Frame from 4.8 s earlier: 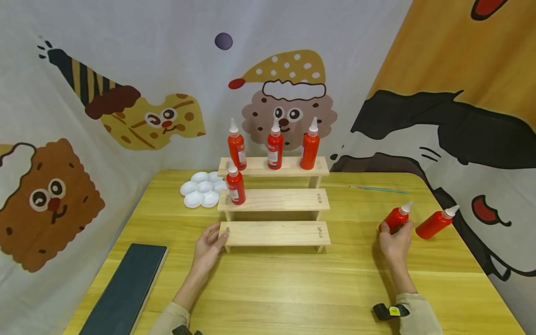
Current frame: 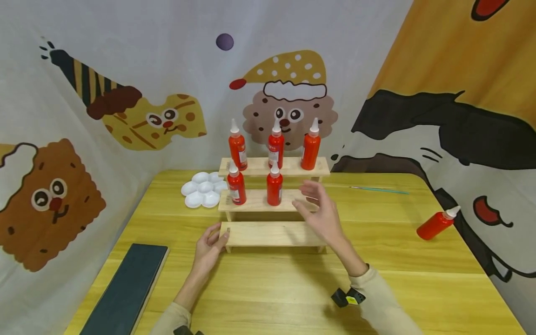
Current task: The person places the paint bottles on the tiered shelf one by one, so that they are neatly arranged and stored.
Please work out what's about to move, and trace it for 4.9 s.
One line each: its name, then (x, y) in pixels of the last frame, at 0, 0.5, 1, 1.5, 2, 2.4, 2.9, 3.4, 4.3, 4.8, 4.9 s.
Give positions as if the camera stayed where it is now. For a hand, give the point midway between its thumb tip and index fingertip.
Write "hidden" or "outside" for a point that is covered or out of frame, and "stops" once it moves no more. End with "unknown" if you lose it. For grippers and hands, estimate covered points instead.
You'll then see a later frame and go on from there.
red paint bottle with white nozzle: (436, 224) (436, 224) (436, 224) (436, 224) (436, 224) (436, 224) (436, 224) (437, 223) (432, 217) (424, 206) (422, 203)
right hand: (300, 193) (341, 191) (388, 189) (434, 191) (475, 207) (466, 218) (451, 220) (441, 223) (435, 215) (424, 203) (421, 201)

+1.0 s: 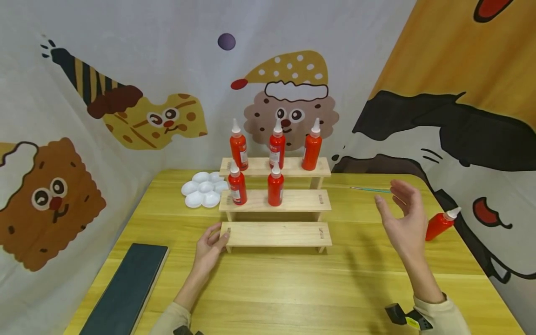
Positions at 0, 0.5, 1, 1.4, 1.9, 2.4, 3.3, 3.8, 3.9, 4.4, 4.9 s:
red paint bottle with white nozzle: (439, 224) (439, 224) (439, 224) (439, 224) (439, 224) (438, 224) (434, 218) (426, 207) (423, 204) (410, 196) (386, 190)
right hand: (389, 190) (436, 192) (476, 208) (467, 219) (451, 221) (441, 224) (435, 216) (424, 204) (421, 202) (406, 193) (381, 190)

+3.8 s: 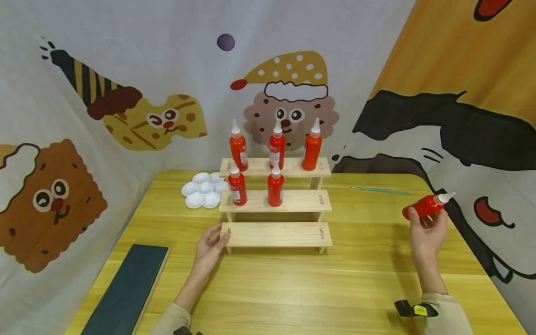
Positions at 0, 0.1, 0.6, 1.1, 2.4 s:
red paint bottle with white nozzle: (426, 207) (424, 204) (410, 195) (386, 190) (318, 186)
right hand: (425, 204) (422, 202) (406, 193) (381, 190) (316, 188)

